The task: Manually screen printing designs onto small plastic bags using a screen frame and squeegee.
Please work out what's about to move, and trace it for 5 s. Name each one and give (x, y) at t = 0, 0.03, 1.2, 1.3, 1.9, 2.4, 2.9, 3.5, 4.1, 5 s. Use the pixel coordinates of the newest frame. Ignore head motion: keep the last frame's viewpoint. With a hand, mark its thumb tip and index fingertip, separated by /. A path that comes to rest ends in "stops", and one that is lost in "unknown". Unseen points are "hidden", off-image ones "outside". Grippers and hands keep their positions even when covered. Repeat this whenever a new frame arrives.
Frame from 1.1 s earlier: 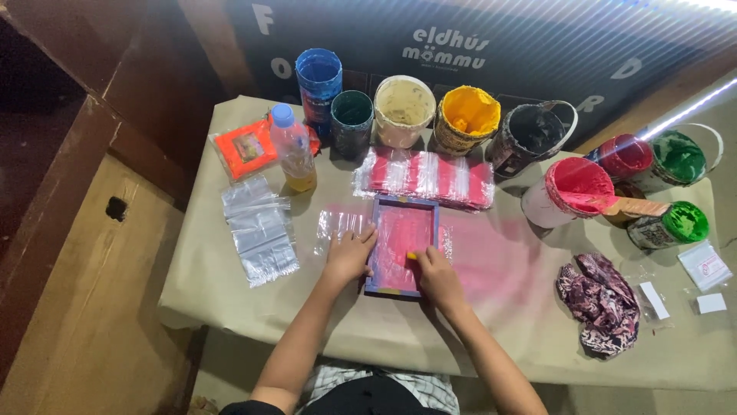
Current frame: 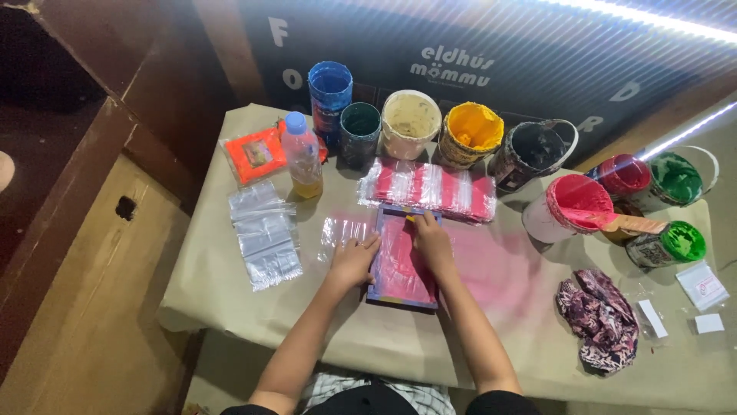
small yellow squeegee: (411, 219) (410, 217) (410, 251) (409, 263) (412, 226) (407, 254) (407, 236) (411, 225) (404, 252) (410, 251)
right hand: (417, 229)/(413, 222) (416, 230)/(412, 222) (414, 260)/(412, 252) (420, 272)/(412, 263) (414, 234)/(414, 230) (409, 261)/(412, 256) (409, 247)/(407, 238) (415, 236)/(413, 227) (406, 259)/(409, 256) (418, 260)/(414, 252)

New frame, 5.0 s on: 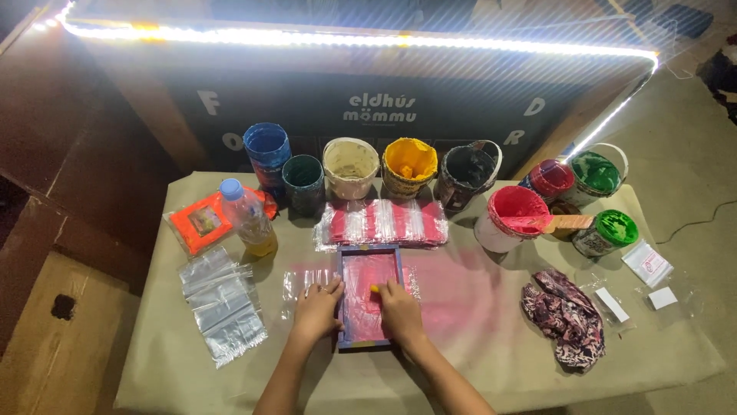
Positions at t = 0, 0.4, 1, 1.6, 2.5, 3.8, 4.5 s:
small yellow squeegee: (375, 289) (371, 278) (377, 266) (380, 265) (366, 270) (369, 298) (376, 300)
right hand: (385, 298)/(379, 290) (374, 286)/(372, 279) (378, 273)/(380, 270) (379, 273)/(382, 270) (371, 279)/(368, 271) (381, 305)/(373, 298) (383, 303)/(379, 298)

